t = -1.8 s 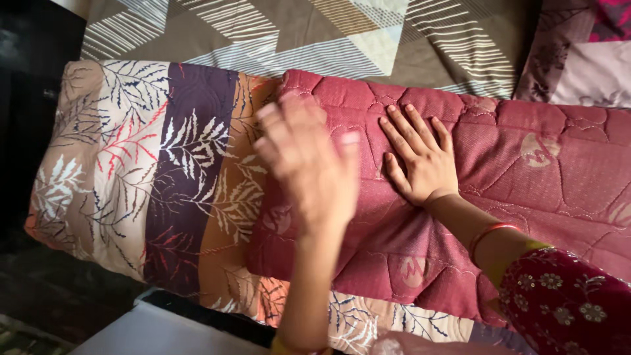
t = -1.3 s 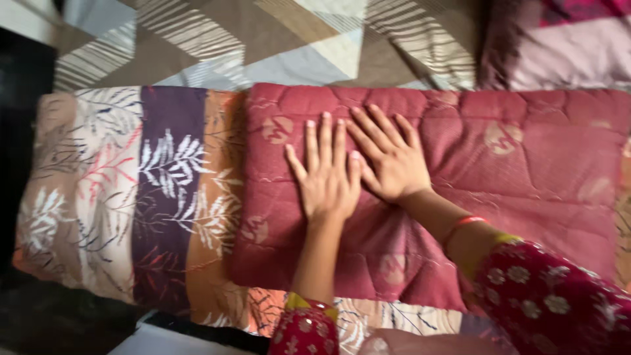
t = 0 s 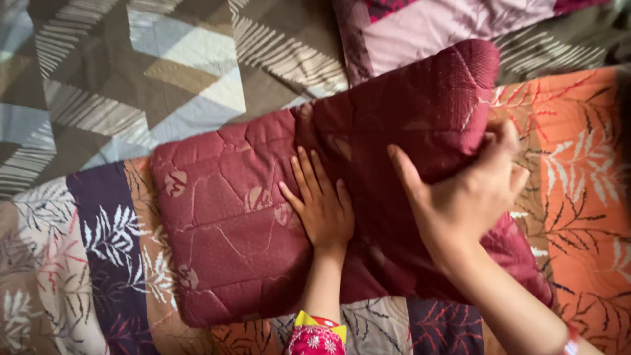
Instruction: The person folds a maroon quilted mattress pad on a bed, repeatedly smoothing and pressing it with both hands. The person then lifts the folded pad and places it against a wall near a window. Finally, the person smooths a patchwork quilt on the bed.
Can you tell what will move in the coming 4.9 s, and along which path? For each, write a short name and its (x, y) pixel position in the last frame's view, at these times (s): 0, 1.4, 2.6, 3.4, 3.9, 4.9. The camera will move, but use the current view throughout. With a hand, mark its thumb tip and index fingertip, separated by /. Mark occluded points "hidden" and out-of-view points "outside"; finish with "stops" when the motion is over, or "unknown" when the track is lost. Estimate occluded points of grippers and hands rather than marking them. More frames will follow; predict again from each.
maroon quilted pad: (340, 202) (324, 203) (316, 200) (329, 204) (329, 204) (336, 199)
left hand: (340, 179)/(311, 151) (344, 176)/(316, 148) (343, 175)/(315, 147) (345, 176)/(318, 147) (323, 187)/(295, 162) (191, 281)/(182, 295)
right hand: (402, 146)/(504, 120) (467, 186)/(496, 184) (483, 217)/(503, 245) (448, 200)/(472, 176) (363, 199)/(371, 155) (367, 195)/(372, 154)

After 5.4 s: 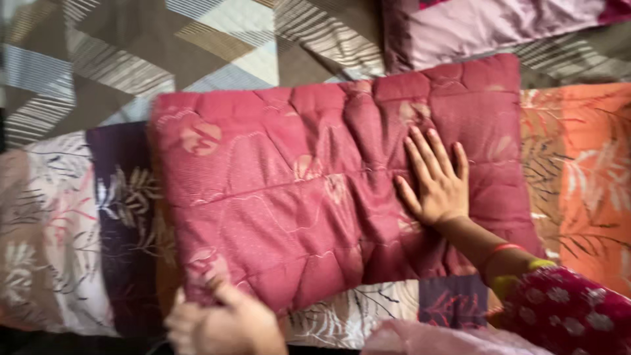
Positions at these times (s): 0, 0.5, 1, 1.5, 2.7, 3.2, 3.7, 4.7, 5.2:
left hand: (208, 272)/(185, 295) (224, 233)/(194, 236) (353, 164)/(330, 131) (263, 134)/(233, 106) (360, 184)/(333, 150) (360, 182)/(334, 148) (357, 183)/(334, 150) (367, 186)/(347, 147) (370, 185)/(346, 147)
right hand: (399, 178)/(410, 138) (399, 180)/(411, 139) (400, 180)/(412, 140) (399, 183)/(410, 142) (400, 181)/(411, 141) (402, 181)/(413, 141) (359, 176)/(358, 137) (196, 174)/(186, 137) (201, 215)/(181, 176)

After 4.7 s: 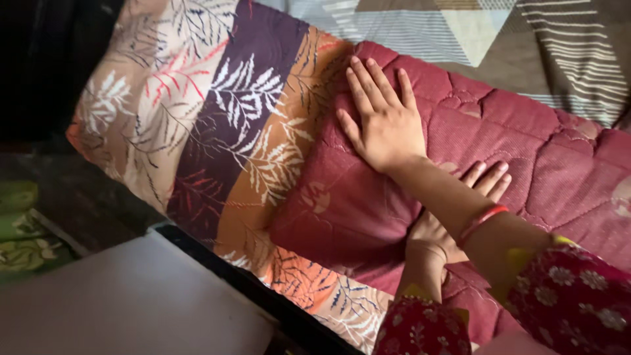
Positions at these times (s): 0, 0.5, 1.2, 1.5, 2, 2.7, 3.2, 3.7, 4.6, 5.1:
maroon quilted pad: (493, 202) (493, 202) (493, 202) (493, 202) (493, 202) (493, 202) (493, 202) (493, 202) (493, 202) (480, 214)
left hand: (498, 227)/(504, 176) (503, 229)/(508, 177) (505, 228)/(508, 177) (504, 228)/(507, 178) (507, 230)/(516, 171) (506, 218)/(509, 171) (502, 237)/(503, 188) (501, 227)/(494, 188) (499, 223)/(503, 175) (397, 174)/(390, 138)
right hand: (340, 114)/(351, 68) (326, 161)/(330, 109) (320, 264)/(296, 220) (330, 229)/(316, 184) (347, 193)/(349, 189) (336, 216)/(369, 207) (370, 154)/(406, 159) (431, 133)/(438, 136) (559, 267)/(626, 236) outside

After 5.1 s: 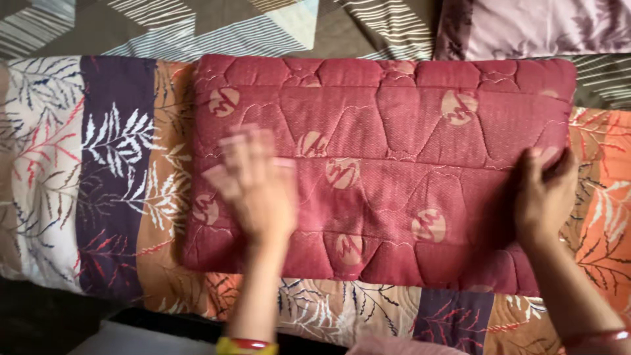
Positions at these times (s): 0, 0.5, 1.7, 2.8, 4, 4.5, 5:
maroon quilted pad: (375, 170) (375, 166) (375, 175) (374, 177) (372, 174) (366, 175) (403, 185)
left hand: (282, 160)/(259, 130) (229, 154)/(193, 136) (238, 173)/(198, 181) (225, 173)/(193, 189) (208, 169)/(189, 184) (212, 167)/(206, 190) (237, 149)/(192, 161)
right hand: (532, 150)/(560, 147) (541, 147)/(556, 159) (536, 146)/(552, 154) (533, 148)/(550, 153) (533, 144)/(545, 154) (532, 145)/(541, 162) (554, 165)/(571, 173)

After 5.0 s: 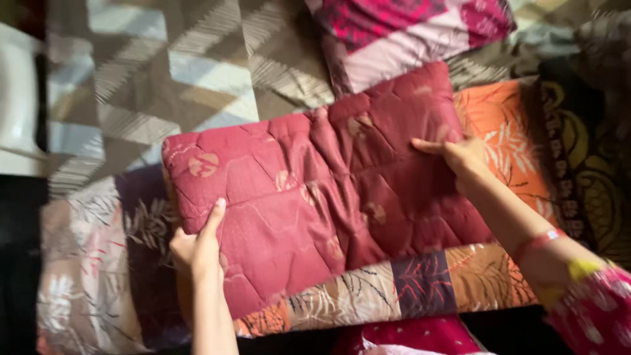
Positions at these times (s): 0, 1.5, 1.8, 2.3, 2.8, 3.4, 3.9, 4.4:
maroon quilted pad: (330, 187) (512, 188) (484, 180) (466, 203) (563, 215) outside outside outside
left hand: (220, 199)/(197, 217) outside outside unknown
right hand: (419, 143)/(443, 143) outside outside outside unknown

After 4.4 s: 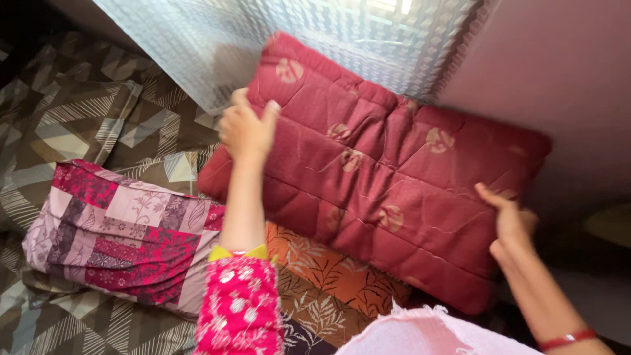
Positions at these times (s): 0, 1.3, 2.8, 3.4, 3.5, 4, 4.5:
left hand: (287, 112)/(247, 99) (363, 192)/(331, 153) (337, 179)/(302, 125) (369, 170)/(333, 115) (368, 169)/(333, 115) (392, 125)/(369, 100) (385, 129)/(371, 105)
right hand: (479, 191)/(495, 196) (388, 171)/(408, 142) (368, 176)/(377, 143) (369, 176)/(377, 144) (369, 176)/(377, 144) (373, 179)/(384, 150) (372, 179)/(383, 150)

